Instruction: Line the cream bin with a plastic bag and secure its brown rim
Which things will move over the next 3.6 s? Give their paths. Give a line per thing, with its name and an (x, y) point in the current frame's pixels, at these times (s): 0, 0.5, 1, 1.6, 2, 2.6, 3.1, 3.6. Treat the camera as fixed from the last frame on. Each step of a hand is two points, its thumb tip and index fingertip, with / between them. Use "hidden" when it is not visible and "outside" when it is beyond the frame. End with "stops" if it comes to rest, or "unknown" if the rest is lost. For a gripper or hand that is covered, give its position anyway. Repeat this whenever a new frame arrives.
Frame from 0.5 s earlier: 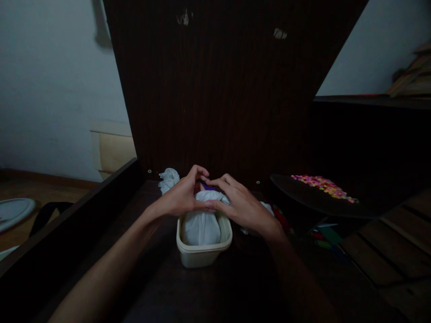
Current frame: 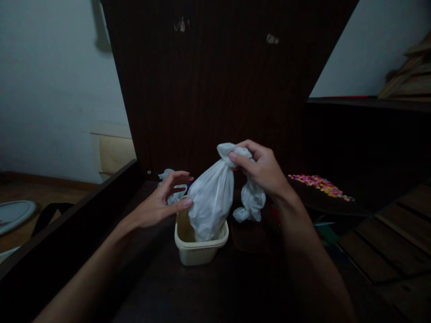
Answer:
cream plastic bin: (201, 240) (202, 229) (201, 228) (200, 226) (200, 232) stops
twisted white plastic bag: (217, 193) (232, 175) (244, 178) (237, 191) (232, 192) stops
translucent white plastic liner bag: (171, 186) (171, 186) (171, 186) (171, 186) (171, 186) (171, 186) (169, 168) (179, 161)
left hand: (191, 199)/(191, 176) (183, 212)/(189, 196) (184, 214)/(190, 196) (183, 213)/(190, 195) (173, 198)/(184, 190) (167, 184)/(162, 191) (172, 148)/(168, 150) (181, 159)/(169, 132)
right hand: (229, 156)/(230, 157) (242, 145)/(246, 147) (241, 154)/(243, 156) (242, 183)/(244, 178) (239, 188)/(238, 183) (223, 187)/(221, 187) (186, 183)/(187, 168) (202, 153)/(202, 161)

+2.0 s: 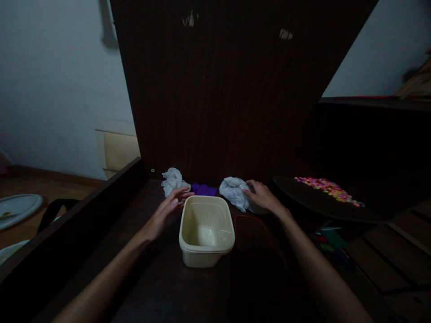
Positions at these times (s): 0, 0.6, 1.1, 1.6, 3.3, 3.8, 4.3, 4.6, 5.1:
translucent white plastic liner bag: (174, 182) (176, 186) (174, 168) (185, 161) (187, 219) (174, 229) (176, 236) (176, 241) (201, 216)
left hand: (178, 198)/(188, 190) (171, 183)/(166, 190) (177, 147)/(173, 150) (187, 158)/(175, 131) unknown
right hand: (244, 190)/(242, 184) (228, 188)/(226, 188) (191, 183)/(192, 167) (208, 153)/(208, 161) (205, 222)/(204, 232) unknown

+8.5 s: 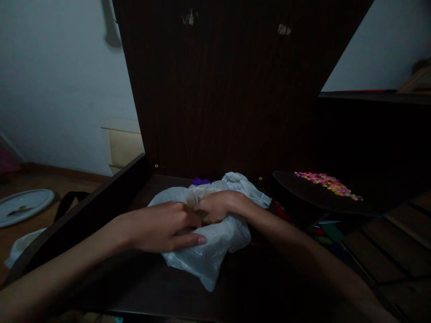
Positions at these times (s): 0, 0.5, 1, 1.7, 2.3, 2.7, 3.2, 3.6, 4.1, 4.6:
translucent white plastic liner bag: (203, 233) (197, 229) (197, 231) (202, 230) (200, 230) (196, 230) (194, 229) (200, 227) (201, 231) (202, 231)
left hand: (202, 242)/(193, 241) (201, 243)/(198, 241) (207, 240)/(195, 239) (201, 252)/(197, 234) (198, 199)/(196, 193) (186, 192)/(182, 198) (185, 190)/(180, 194) (190, 182)/(185, 179) (186, 198)/(193, 191) (190, 205)/(191, 188)
right hand: (206, 225)/(202, 224) (186, 224)/(186, 219) (208, 211)/(198, 217) (223, 244)/(235, 230) (241, 223)/(241, 228) (214, 183)/(210, 183) (217, 183)/(215, 184) (215, 186)/(212, 184) (214, 191)/(205, 186) (223, 188)/(216, 189)

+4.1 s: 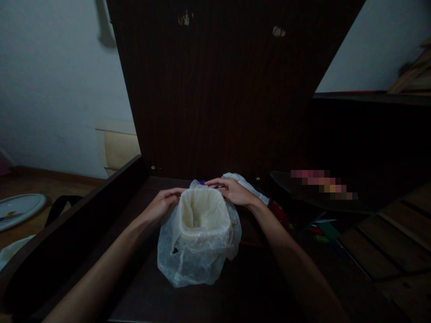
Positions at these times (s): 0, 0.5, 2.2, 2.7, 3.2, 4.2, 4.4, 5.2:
translucent white plastic liner bag: (199, 233) (200, 233) (195, 242) (199, 242) stops
left hand: (184, 200)/(190, 193) (188, 207)/(189, 190) (196, 224)/(198, 204) (197, 221)/(199, 204) (195, 206)/(198, 193) (197, 186)/(199, 186) (189, 182)/(192, 183) (189, 192)/(189, 184)
right hand: (212, 192)/(203, 187) (221, 189)/(214, 191) unknown

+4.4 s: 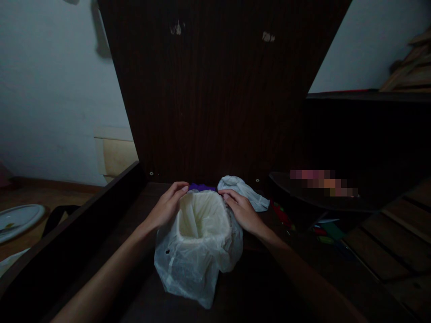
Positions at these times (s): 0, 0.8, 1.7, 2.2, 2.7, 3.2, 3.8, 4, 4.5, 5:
brown bin rim: (252, 232) (252, 232) (252, 232) (252, 232) (252, 232) (275, 238) (212, 214) (198, 217) (200, 215) (203, 215)
left hand: (187, 187)/(190, 187) (187, 198)/(187, 189) (204, 234)/(211, 237) unknown
right hand: (223, 196)/(216, 198) (226, 199)/(223, 197) (229, 218)/(233, 229) (250, 216)/(249, 224) (258, 254)/(252, 251) (274, 256)/(268, 254) (220, 243)/(212, 246) (206, 240)/(202, 243) (211, 235)/(205, 228) (224, 230)/(212, 191)

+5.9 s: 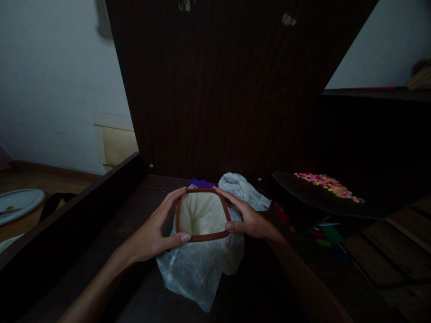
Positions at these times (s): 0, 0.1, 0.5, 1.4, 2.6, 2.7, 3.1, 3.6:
translucent white plastic liner bag: (199, 247) (199, 247) (199, 247) (202, 239) (201, 242) (202, 241) (199, 234) (199, 231)
left hand: (191, 234)/(188, 191) (191, 234)/(188, 191) (191, 236)/(187, 191) (185, 253)/(176, 201) (200, 260)/(190, 194) (197, 259)/(191, 196) (173, 248)/(178, 211) (159, 235)/(164, 215)
right hand: (224, 230)/(214, 188) (225, 230)/(215, 188) (224, 234)/(215, 189) (222, 242)/(213, 206) (229, 205)/(209, 195) unknown

